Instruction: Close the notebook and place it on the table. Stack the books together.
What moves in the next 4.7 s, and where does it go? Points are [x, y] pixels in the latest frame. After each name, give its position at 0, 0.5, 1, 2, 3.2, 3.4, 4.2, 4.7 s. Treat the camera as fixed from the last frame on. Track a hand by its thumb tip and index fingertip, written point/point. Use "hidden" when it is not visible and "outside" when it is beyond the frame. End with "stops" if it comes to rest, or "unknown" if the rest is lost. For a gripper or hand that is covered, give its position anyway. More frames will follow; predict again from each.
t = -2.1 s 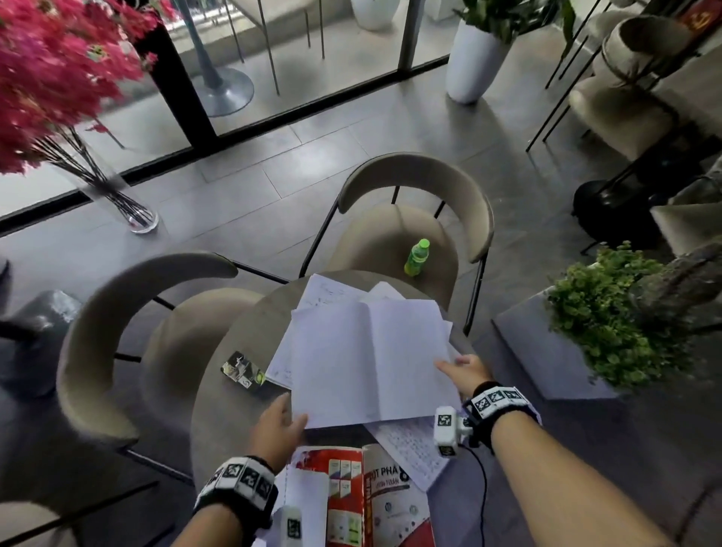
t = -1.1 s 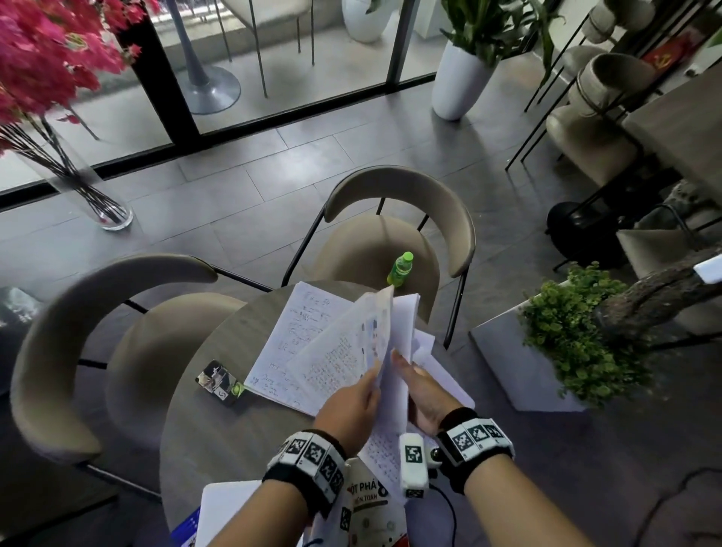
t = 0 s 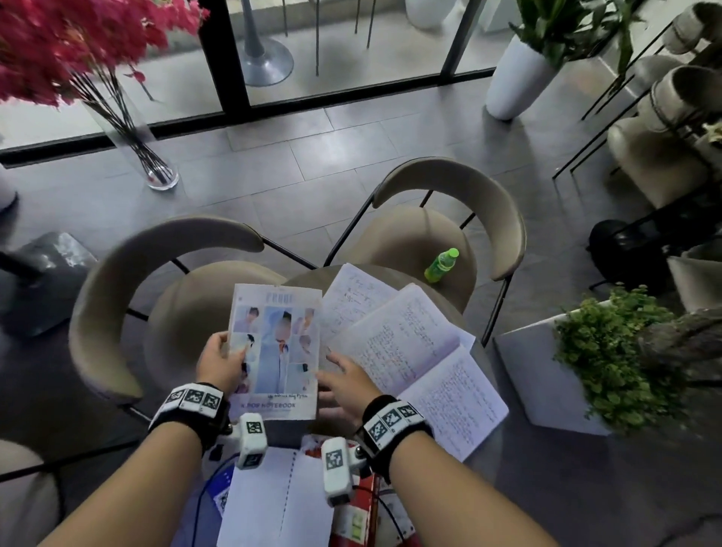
K-pop notebook with pale photo cover: [274, 352] [271, 353] [294, 350] stops
blue notebook with school photo cover: [420, 370] [420, 370] [420, 370] [450, 384] [496, 387] [490, 373] [334, 366] [259, 349]
left hand: [245, 346]/[240, 340] [248, 352]/[231, 338] [359, 375]/[336, 333] [394, 353]/[350, 327] [464, 390]/[460, 391] [505, 433]/[490, 394] [291, 372]/[295, 369] [226, 353]/[225, 353]
right hand: [313, 377]/[320, 356] [373, 383]/[376, 372] [439, 425]/[438, 423] [471, 428]/[467, 424] [508, 366]/[473, 371] [488, 370]/[477, 373] [401, 386]/[398, 385] [444, 404]/[442, 405]

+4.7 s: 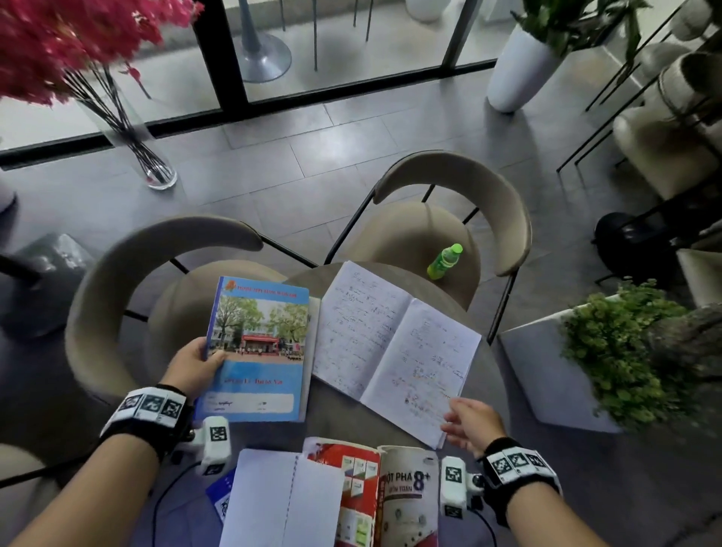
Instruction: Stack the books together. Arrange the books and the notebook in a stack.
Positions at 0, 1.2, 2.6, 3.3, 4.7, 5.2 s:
blue notebook with school photo cover: [257, 350] [308, 355] stops
notebook with food illustration cover: [389, 352] [395, 343] [455, 370] [450, 375] [255, 354] [255, 354]
red and white math textbook: [375, 494] [375, 494] [375, 494] [375, 494] [375, 494] outside
left hand: [224, 355]/[223, 354] [374, 373]/[363, 337] [423, 369]/[431, 350] [426, 394]/[409, 367] [272, 428]/[260, 396] [406, 465]/[391, 432]
right hand: [449, 403]/[447, 405] [444, 386]/[440, 379] [493, 377]/[479, 379] [473, 385]/[464, 371] [398, 433]/[394, 436] [413, 479]/[416, 448]

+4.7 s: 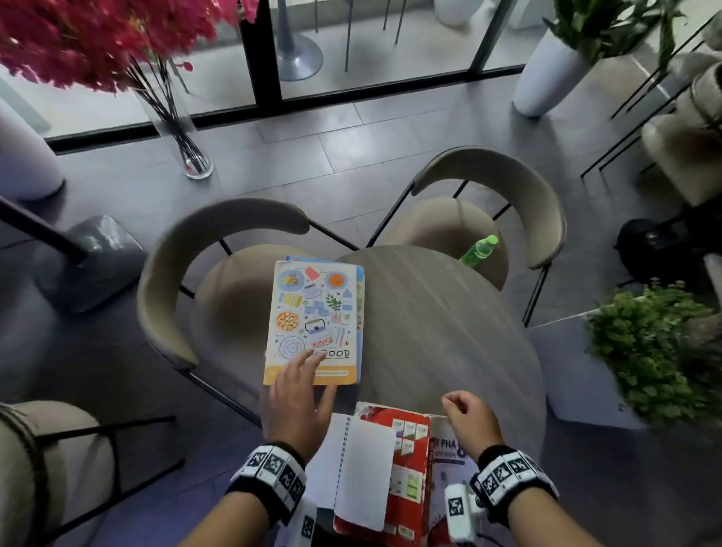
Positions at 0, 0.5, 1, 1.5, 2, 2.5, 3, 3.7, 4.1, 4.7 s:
red and white math textbook: [420, 471] [420, 484] [416, 480] [407, 476] [453, 509] [414, 457] [417, 408] [319, 333] [318, 328] [319, 324]
left hand: [335, 386]/[324, 357] [456, 428]/[439, 400] [459, 425]/[442, 405] [452, 417]/[462, 417] [542, 468]/[485, 457] [440, 367]/[423, 390] [436, 425]/[418, 395] [312, 335]/[301, 321] [307, 323]/[288, 307] [313, 354]/[265, 317]
right hand: [444, 402]/[440, 405] [457, 446]/[458, 419] [472, 485]/[473, 441] [490, 465]/[487, 438] [474, 444]/[453, 405] [456, 448]/[427, 428] [475, 387]/[438, 391] [344, 337]/[345, 327] [338, 328]/[340, 319] [355, 344]/[369, 336]

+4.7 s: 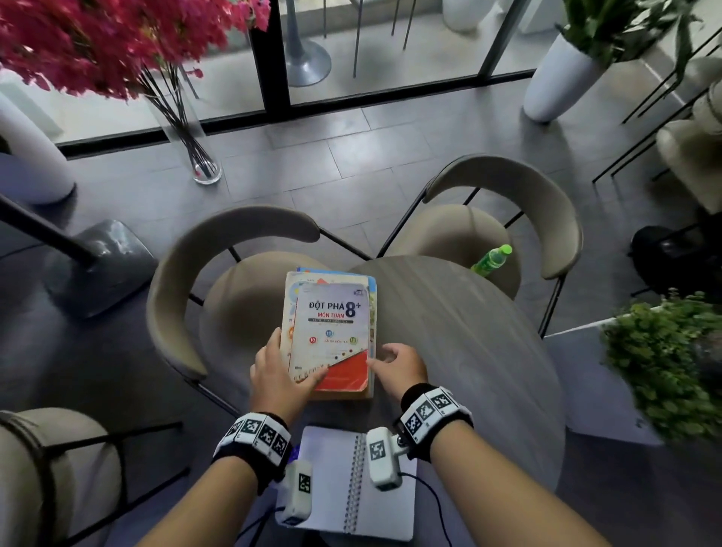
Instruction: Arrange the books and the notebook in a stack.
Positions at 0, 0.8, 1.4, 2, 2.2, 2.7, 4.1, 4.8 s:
blue notebook with school photo cover: [336, 272] [336, 272] [336, 272] hidden hidden hidden [396, 279] [442, 369]
notebook with food illustration cover: [293, 310] [293, 310] [293, 310] [293, 310] [293, 310] [293, 310] [362, 292] [428, 375]
red and white math textbook: [331, 336] [326, 323] [326, 323] [326, 323] [326, 323] [326, 323] [372, 318] [448, 404]
small lavender spiral notebook: [352, 483] [358, 496] [391, 509] [384, 499] [388, 501] [357, 407] [358, 363] [455, 426]
left hand: [326, 369]/[277, 330] [326, 514]/[267, 476] [377, 539]/[370, 488] [368, 493]/[347, 477] [368, 493]/[364, 486] [334, 404]/[334, 390] [345, 370]/[321, 338] [416, 425]/[402, 387]
right hand: [368, 359]/[382, 349] [408, 487]/[420, 472] [412, 477]/[398, 484] [405, 484]/[393, 482] [408, 486]/[397, 485] [374, 399]/[366, 394] [372, 364]/[393, 342] [463, 434]/[480, 407]

